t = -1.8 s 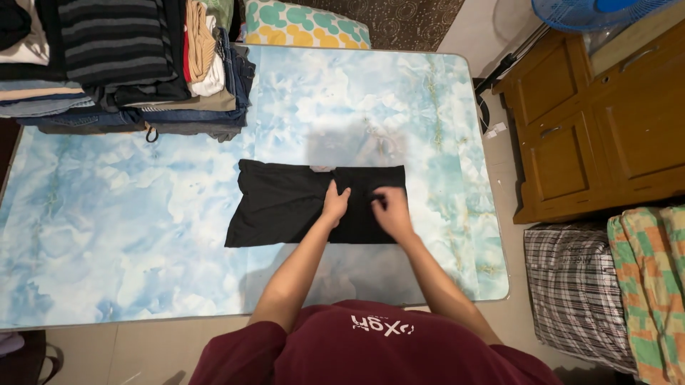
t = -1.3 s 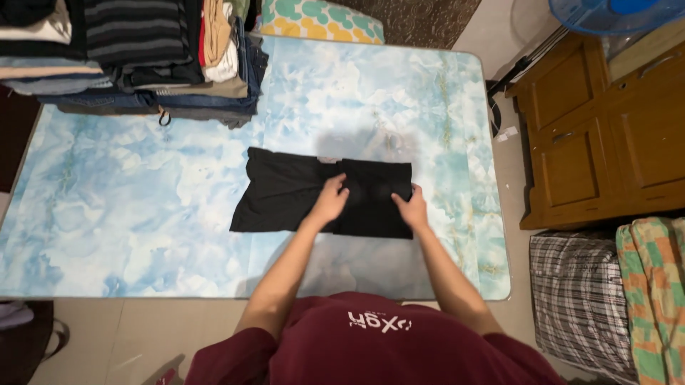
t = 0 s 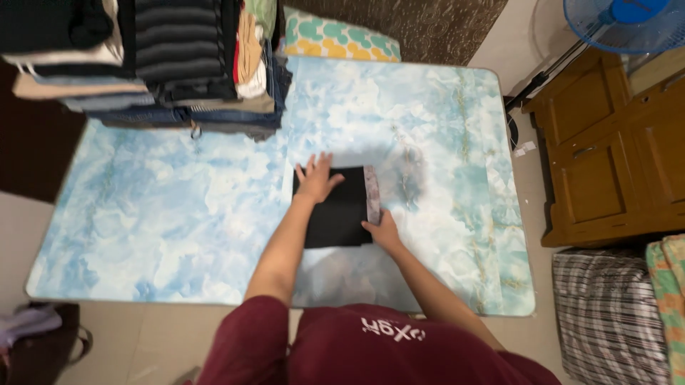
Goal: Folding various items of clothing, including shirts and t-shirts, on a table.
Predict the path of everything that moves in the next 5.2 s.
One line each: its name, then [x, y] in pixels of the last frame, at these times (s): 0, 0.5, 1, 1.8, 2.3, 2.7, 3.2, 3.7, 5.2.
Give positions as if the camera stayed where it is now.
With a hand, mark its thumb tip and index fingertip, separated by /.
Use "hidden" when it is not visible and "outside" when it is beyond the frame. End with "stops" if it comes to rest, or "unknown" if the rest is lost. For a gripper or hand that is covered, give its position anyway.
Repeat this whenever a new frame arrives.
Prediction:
black t-shirt with gray print: [337, 207] [376, 177] [366, 197] [367, 206] [319, 183] [172, 17] outside outside hidden
left hand: [339, 179]/[327, 155] [351, 158]/[350, 155] [318, 203]/[322, 201] [336, 182]/[322, 181] [275, 159]/[288, 164] outside outside outside outside
right hand: [362, 223]/[375, 208] [407, 174]/[402, 162] [385, 247]/[378, 236] [394, 185]/[408, 186] [347, 146]/[345, 150] outside outside outside outside

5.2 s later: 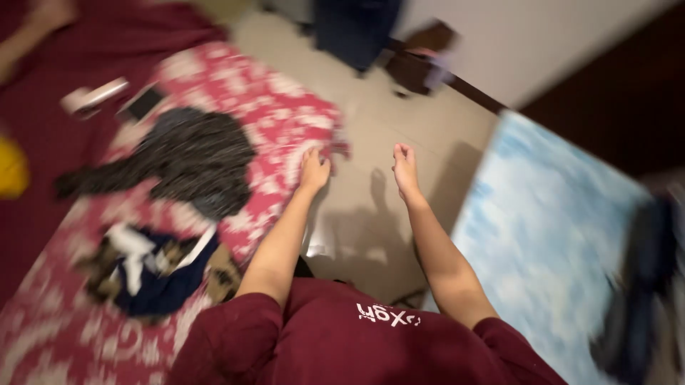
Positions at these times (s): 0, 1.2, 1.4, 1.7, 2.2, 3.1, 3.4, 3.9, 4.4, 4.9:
navy shirt with white trim: [161, 269] [161, 269] [180, 238] [221, 230] [253, 216] outside outside outside outside outside
left hand: [328, 161]/[321, 145] [185, 268]/[150, 273] [184, 259]/[154, 260] [237, 249]/[243, 239] [177, 200]/[190, 188] outside outside outside outside outside
right hand: [398, 146]/[397, 144] [223, 243]/[222, 237] [226, 247]/[230, 241] [227, 223]/[228, 225] [268, 187]/[260, 186] outside outside outside outside outside

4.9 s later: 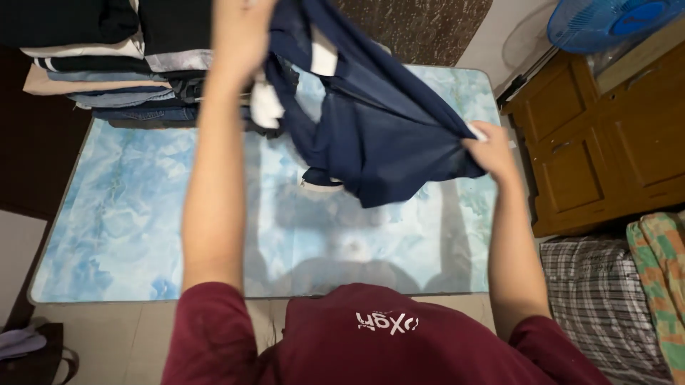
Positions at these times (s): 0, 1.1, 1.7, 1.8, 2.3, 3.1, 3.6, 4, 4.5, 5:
navy shirt with white trim: [369, 123] [405, 33] [366, 166] [366, 172] [377, 177] [365, 188] [367, 190] [369, 175] [369, 204] [360, 203]
left hand: outside outside [257, 229]/[264, 227] [261, 232]/[261, 233] [294, 161]/[281, 144] [288, 192]/[268, 178] [337, 157]/[334, 145] [283, 124]/[280, 115] [284, 197]/[294, 192] [283, 188]/[252, 180]
right hand: [465, 142]/[462, 131] [588, 30]/[584, 24] [443, 241]/[448, 240] [450, 239]/[453, 243] [459, 216]/[465, 221] [443, 212]/[456, 191] [384, 117]/[403, 112] [437, 103]/[444, 92] [462, 215]/[449, 206] [421, 187]/[441, 173]

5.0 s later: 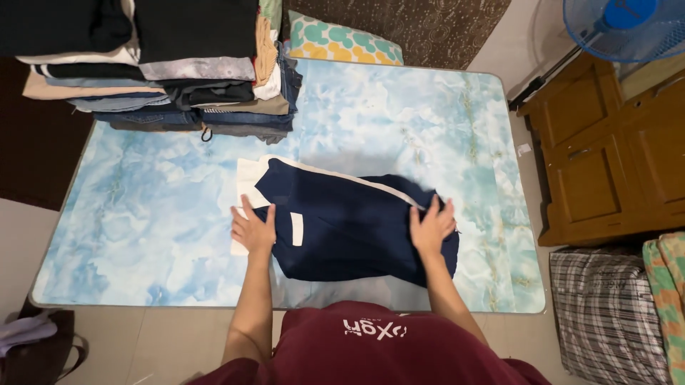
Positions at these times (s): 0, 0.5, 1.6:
left hand: [271, 208]/[239, 199] [282, 217]/[276, 199] [274, 226]/[271, 209]
right hand: [413, 210]/[435, 196] [413, 218]/[416, 205] [425, 214]/[424, 206]

